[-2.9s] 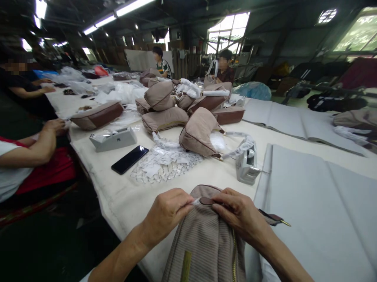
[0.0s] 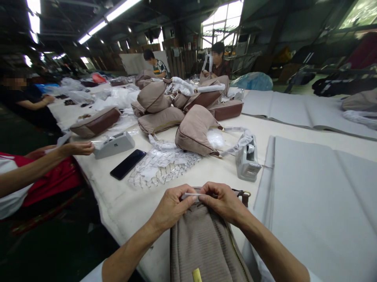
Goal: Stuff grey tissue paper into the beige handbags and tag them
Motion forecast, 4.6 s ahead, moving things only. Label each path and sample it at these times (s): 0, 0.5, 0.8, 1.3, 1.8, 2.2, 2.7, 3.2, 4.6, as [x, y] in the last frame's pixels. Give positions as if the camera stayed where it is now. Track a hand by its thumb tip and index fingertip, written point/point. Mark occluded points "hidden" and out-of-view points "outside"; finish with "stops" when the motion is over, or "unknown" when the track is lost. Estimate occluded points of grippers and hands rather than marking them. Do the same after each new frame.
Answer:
beige corduroy handbag: [205, 247] [206, 249] [205, 249] [205, 252] [207, 230] [207, 225] [203, 230] [204, 250] [208, 272]
small white paper sleeve: [192, 194] [190, 199] [192, 203] [191, 202] [194, 207] [193, 206] [192, 210] stops
piece of clear tape: hidden hidden hidden hidden hidden [254, 159] [252, 179] [200, 206] [192, 209]
left hand: [197, 197]/[197, 201] [192, 201]/[198, 201] [191, 203]/[198, 205] [195, 201]/[196, 200] [196, 206]/[194, 213] [197, 206]/[195, 210] [193, 209]/[195, 209] [190, 212]/[194, 210] [191, 207]/[185, 215]
right hand: [199, 197]/[200, 199] [202, 202]/[198, 206] [201, 198]/[197, 200] [200, 204]/[200, 206] [261, 161]/[260, 164] [257, 157]/[259, 161] [248, 177]/[252, 181] [201, 207]/[203, 212] [191, 214]/[188, 204]

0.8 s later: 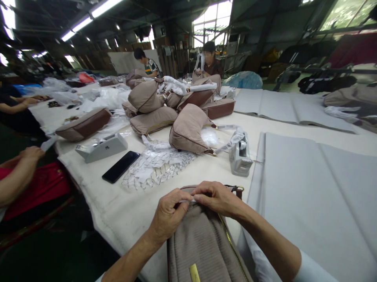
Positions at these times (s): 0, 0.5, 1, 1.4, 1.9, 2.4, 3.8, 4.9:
beige corduroy handbag: [201, 245] [202, 247] [203, 226] [203, 221] [199, 227] [201, 246] [204, 266] [192, 244]
small white paper sleeve: [187, 201] [186, 200] [189, 205] [188, 204] [187, 208] [189, 205] [187, 207] [172, 204]
piece of clear tape: hidden hidden hidden [246, 155] [244, 175] [195, 204] [188, 206] hidden
left hand: [187, 201]/[193, 202] [190, 199]/[191, 198] [192, 203]/[190, 211] [193, 203]/[191, 208] [188, 207]/[190, 207] [186, 209]/[189, 208] [186, 205]/[181, 213] [152, 229]/[153, 219]
right hand: [196, 196]/[192, 197] [196, 201]/[195, 204] [252, 156]/[252, 160] [249, 153]/[251, 157] [241, 172]/[245, 176] [196, 205]/[198, 209] [187, 212]/[184, 203] [210, 235]/[216, 206]

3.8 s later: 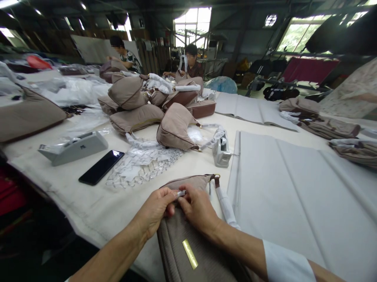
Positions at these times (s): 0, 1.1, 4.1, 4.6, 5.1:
beige corduroy handbag: [197, 239] [186, 225] hidden hidden hidden
beige corduroy handbag: [176, 128] [176, 128] hidden hidden [206, 208]
small white paper sleeve: [181, 193] [167, 192] hidden hidden hidden
small white paper sleeve: hidden hidden hidden [139, 175] [188, 180]
left hand: [180, 191]/[175, 200] [151, 215]/[149, 209] [140, 167]/[140, 167] [143, 173]/[144, 175] [182, 173]/[196, 171]
right hand: [180, 199]/[177, 192] [202, 213]/[204, 192] unknown

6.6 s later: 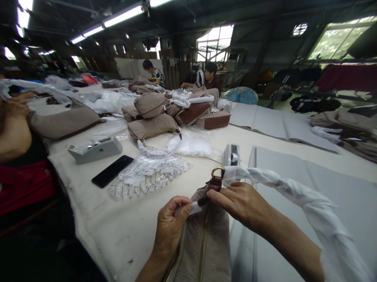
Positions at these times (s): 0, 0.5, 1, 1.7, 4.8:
small white paper sleeve: [192, 208] [207, 205] [208, 205] [200, 196] [198, 204]
left hand: [191, 204]/[189, 204] [209, 199]/[207, 203] [209, 196]/[209, 203] [206, 197]/[208, 201] [197, 203]/[199, 208]
right hand: [217, 196]/[210, 196] [215, 209]/[218, 215] [221, 196]/[222, 197] [214, 194]/[201, 188] [246, 179]/[256, 188]

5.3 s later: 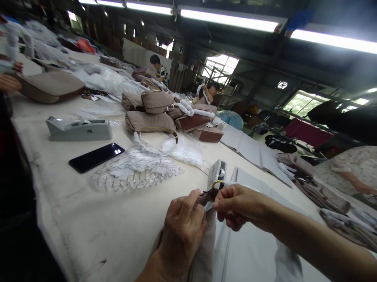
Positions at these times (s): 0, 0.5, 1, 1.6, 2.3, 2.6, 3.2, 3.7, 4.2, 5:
beige corduroy handbag: [190, 247] [190, 246] [184, 247] [180, 252] [180, 245] [182, 247] [182, 248] [182, 243] [185, 243] [190, 248]
small white paper sleeve: [208, 206] [208, 206] [208, 207] [207, 209] [206, 205] [206, 205] [206, 208] [205, 205] [207, 207] [198, 216]
piece of clear tape: [212, 206] [208, 207] [214, 206] [209, 208] [206, 205] [206, 205] [205, 210] [205, 206] [208, 209] hidden
left hand: [198, 208]/[204, 207] [205, 209]/[209, 216] [201, 208]/[205, 213] [204, 210]/[205, 213] [205, 209]/[208, 215] [203, 209]/[206, 214] [203, 210]/[205, 215] [203, 210]/[206, 216] [199, 207]/[203, 210] [200, 212]/[198, 220]
right hand: [209, 205]/[218, 210] [207, 209]/[212, 212] [220, 223]/[222, 216] [212, 213]/[215, 197] [208, 210]/[208, 197] [209, 210]/[210, 200] [204, 213]/[215, 207] [204, 210]/[209, 204] [209, 215]/[218, 209] [199, 209]/[200, 206]

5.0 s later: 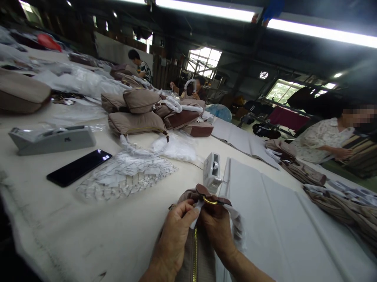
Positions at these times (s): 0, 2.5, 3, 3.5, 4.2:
small white paper sleeve: hidden hidden hidden [151, 195] [173, 208]
left hand: [198, 207]/[196, 215] [119, 177]/[112, 177] [120, 173]/[113, 177] [151, 190]/[148, 194] [173, 207]/[172, 212]

